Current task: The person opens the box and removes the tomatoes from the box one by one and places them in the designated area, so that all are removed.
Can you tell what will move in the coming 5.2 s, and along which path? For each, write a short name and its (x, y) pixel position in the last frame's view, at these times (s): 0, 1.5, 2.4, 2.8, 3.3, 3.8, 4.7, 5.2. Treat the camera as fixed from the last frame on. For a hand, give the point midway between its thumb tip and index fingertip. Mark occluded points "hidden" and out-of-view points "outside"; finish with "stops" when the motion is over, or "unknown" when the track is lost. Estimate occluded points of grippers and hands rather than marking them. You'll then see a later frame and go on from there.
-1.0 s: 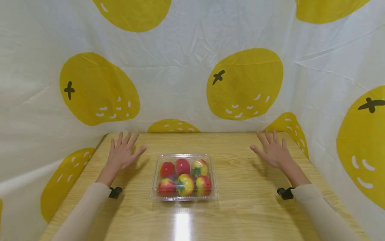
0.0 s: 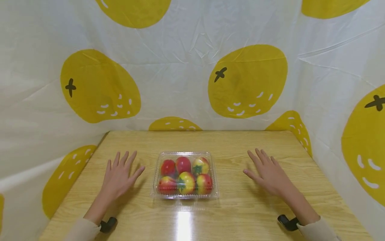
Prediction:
left hand: (142, 161) (159, 156) (162, 155) (162, 158) (159, 167) (160, 182) stops
right hand: (251, 162) (184, 191) (181, 191) (181, 191) (181, 191) (182, 189) stops

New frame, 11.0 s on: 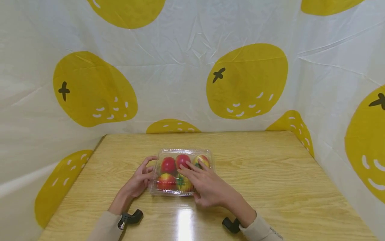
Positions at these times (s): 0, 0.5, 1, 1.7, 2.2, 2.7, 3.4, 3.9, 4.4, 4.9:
right hand: (190, 184) (197, 183) (201, 185) (199, 181) (202, 180) (202, 181) (203, 181) (203, 180) (204, 180) (205, 177)

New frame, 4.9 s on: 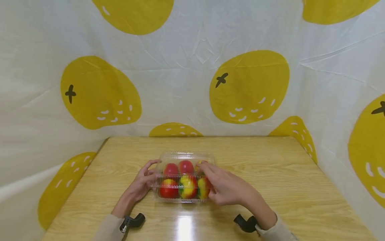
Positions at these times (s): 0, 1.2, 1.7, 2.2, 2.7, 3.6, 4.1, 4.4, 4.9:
right hand: (208, 181) (208, 151) (207, 138) (211, 132) (214, 125) (216, 127) (215, 129) (215, 132) (215, 137)

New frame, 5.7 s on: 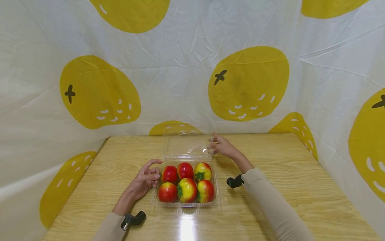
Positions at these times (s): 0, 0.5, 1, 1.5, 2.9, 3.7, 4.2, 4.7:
right hand: (216, 139) (215, 140) (215, 142) (214, 143) (207, 165) (205, 172) stops

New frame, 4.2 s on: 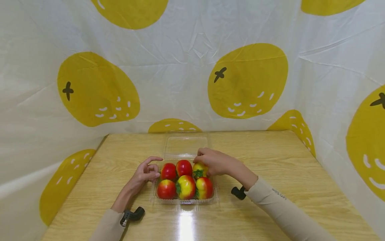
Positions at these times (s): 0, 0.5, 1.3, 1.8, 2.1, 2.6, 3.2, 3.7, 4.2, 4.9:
yellow-red tomato with green stem: (201, 169) (201, 170) (203, 166) (207, 162) (209, 161) (216, 158) (222, 156) (225, 152) (229, 149) (234, 148)
right hand: (204, 171) (205, 171) (207, 167) (211, 163) (213, 162) (221, 159) (228, 156) (231, 153) (236, 149) (239, 147)

